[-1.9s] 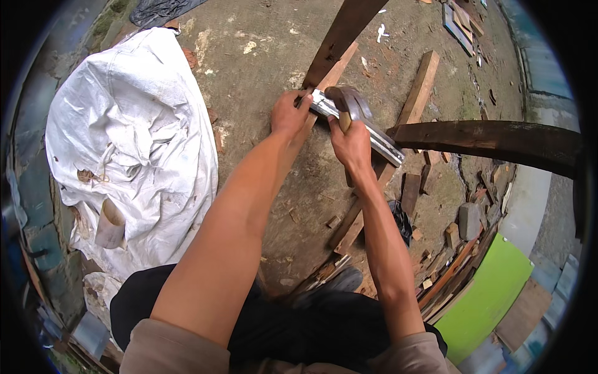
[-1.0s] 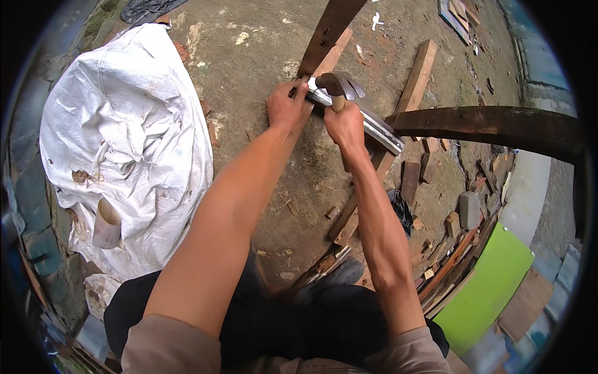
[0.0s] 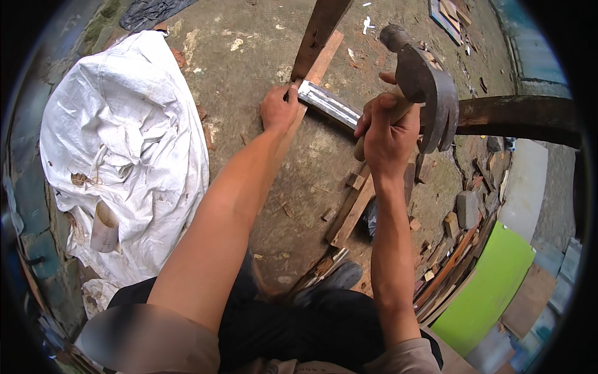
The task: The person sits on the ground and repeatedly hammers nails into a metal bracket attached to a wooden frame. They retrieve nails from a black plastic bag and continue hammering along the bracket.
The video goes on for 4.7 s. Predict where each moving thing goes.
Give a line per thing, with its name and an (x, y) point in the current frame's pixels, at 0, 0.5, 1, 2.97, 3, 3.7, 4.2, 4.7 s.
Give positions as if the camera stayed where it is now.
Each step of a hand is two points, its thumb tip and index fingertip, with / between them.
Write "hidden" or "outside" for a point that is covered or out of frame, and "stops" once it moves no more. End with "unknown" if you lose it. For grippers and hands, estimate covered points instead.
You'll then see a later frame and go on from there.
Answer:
claw hammer with wooden handle: (404, 98) (347, 137) (372, 96) (407, 88) (398, 98) (354, 93) (348, 85) (347, 80)
left hand: (296, 88)/(292, 88) (296, 146)/(269, 112) (289, 149)/(267, 115) stops
right hand: (381, 91)/(378, 78) (340, 137)/(340, 138) (351, 84)/(354, 87) (377, 82)/(370, 90) (377, 91)/(370, 93) (345, 92)/(347, 107) (337, 86)/(347, 99) (336, 81)/(342, 92)

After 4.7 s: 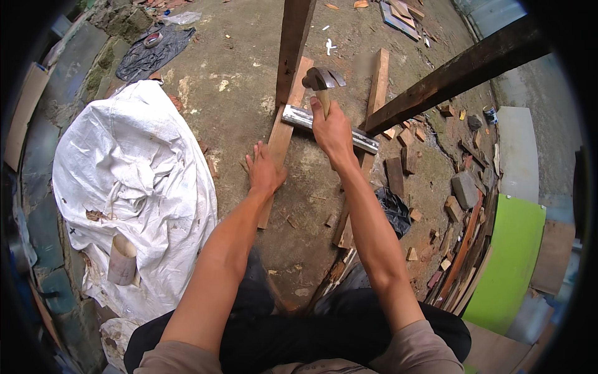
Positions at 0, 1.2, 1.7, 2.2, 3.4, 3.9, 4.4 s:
claw hammer with wooden handle: (323, 98) (328, 140) (329, 230) (342, 237) (349, 259) stops
right hand: (314, 100)/(322, 110) (303, 137)/(310, 147) (298, 228)/(309, 234) (308, 239)/(320, 237) (373, 198)/(380, 203) (376, 202)/(378, 201) (391, 196)/(391, 195)

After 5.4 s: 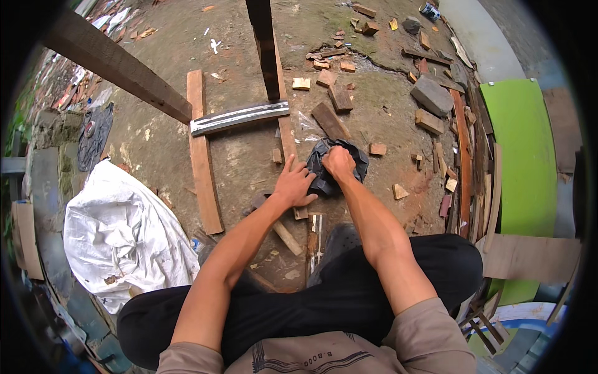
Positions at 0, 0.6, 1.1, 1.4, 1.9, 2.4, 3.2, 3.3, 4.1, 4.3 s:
claw hammer with wooden handle: (281, 231) (281, 231) (281, 231) (281, 231) (281, 231) (281, 231) (268, 223) (271, 222) (257, 205) (254, 206)
small metal nail: hidden hidden hidden hidden (330, 150) (291, 143) (237, 137) (236, 140) (196, 122) (195, 122)
left hand: (313, 198)/(311, 174) (318, 196)/(315, 173) (321, 193)/(316, 172) (321, 193)/(315, 171) (319, 183)/(316, 168) (288, 140)/(290, 140) (242, 136)/(240, 134) (236, 139)/(235, 138) (196, 123)/(195, 124) (196, 123)/(195, 123)
right hand: (329, 156)/(331, 156) (327, 152)/(331, 152) (324, 154)/(330, 152) (323, 153)/(330, 154) (329, 146)/(330, 149) (296, 145)/(291, 146) (259, 213)/(280, 208) (263, 211)/(278, 207) (274, 206)/(289, 198) (274, 207)/(288, 199)

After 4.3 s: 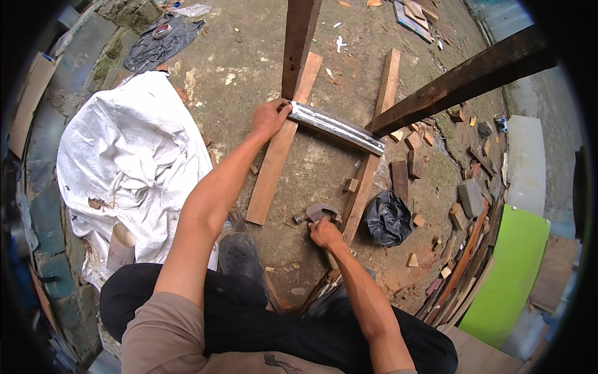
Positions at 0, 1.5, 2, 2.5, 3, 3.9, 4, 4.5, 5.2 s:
claw hammer with wooden handle: (320, 224) (292, 108) (300, 105) (294, 112) (299, 110) (313, 121) (305, 95) (293, 104) (300, 68)
left hand: (292, 106)/(288, 104) (296, 111)/(294, 107) (296, 112)/(294, 107) (296, 112)/(295, 107) (295, 113)/(294, 107) (297, 161)/(268, 134) (293, 165)/(266, 137) (291, 169)/(269, 142) (289, 169)/(265, 141)
right hand: (311, 224)/(323, 223) (301, 118)/(312, 95) (307, 115)/(318, 94) (307, 120)/(315, 96) (308, 121)/(318, 98) (316, 117)/(322, 123) (314, 92)/(322, 97) (307, 108)/(318, 109) (312, 79)/(320, 82)

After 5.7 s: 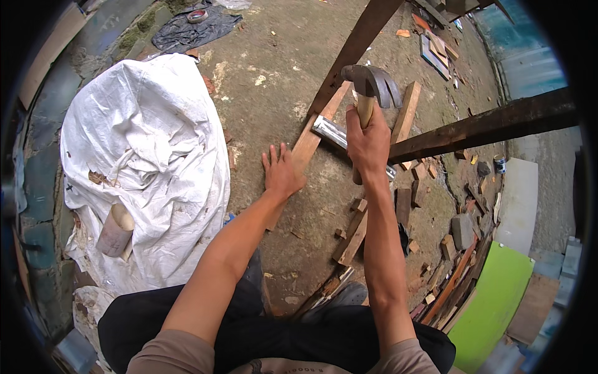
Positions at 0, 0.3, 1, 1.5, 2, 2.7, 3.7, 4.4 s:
claw hammer with wooden handle: (365, 107) (368, 129) (333, 187) (327, 188) (329, 187) (331, 187) (358, 139) (326, 152)
left hand: (302, 180)/(284, 148) (306, 170)/(289, 144) (318, 134)/(317, 120) (317, 136)/(314, 120) (317, 139)/(313, 117) (311, 133)/(298, 123) (314, 160)/(297, 128) (299, 161)/(296, 131)
right hand: (351, 108)/(355, 111) (355, 128)/(357, 134) (326, 188)/(330, 196) (320, 191)/(326, 196) (321, 190)/(326, 194) (325, 190)/(328, 196) (358, 130)/(348, 137) (336, 139)/(323, 143)

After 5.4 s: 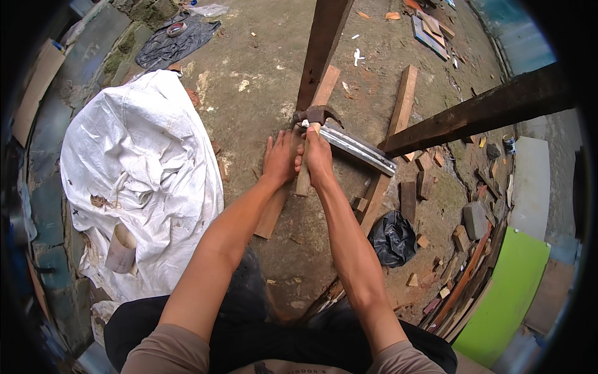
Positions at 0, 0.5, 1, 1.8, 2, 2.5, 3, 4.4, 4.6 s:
claw hammer with wooden handle: (311, 140) (355, 143) (349, 146) (337, 139) stops
left hand: (297, 155)/(290, 130) (300, 119)/(289, 125) (297, 122)/(287, 124) (303, 124)/(296, 126) (300, 122)/(294, 124) (307, 125)/(301, 115) (306, 126)/(302, 119) (311, 132)/(300, 116) (315, 138)/(303, 115)
right hand: (314, 127)/(305, 138) (345, 144)/(355, 149) (340, 149)/(352, 151) (328, 144)/(340, 146) stops

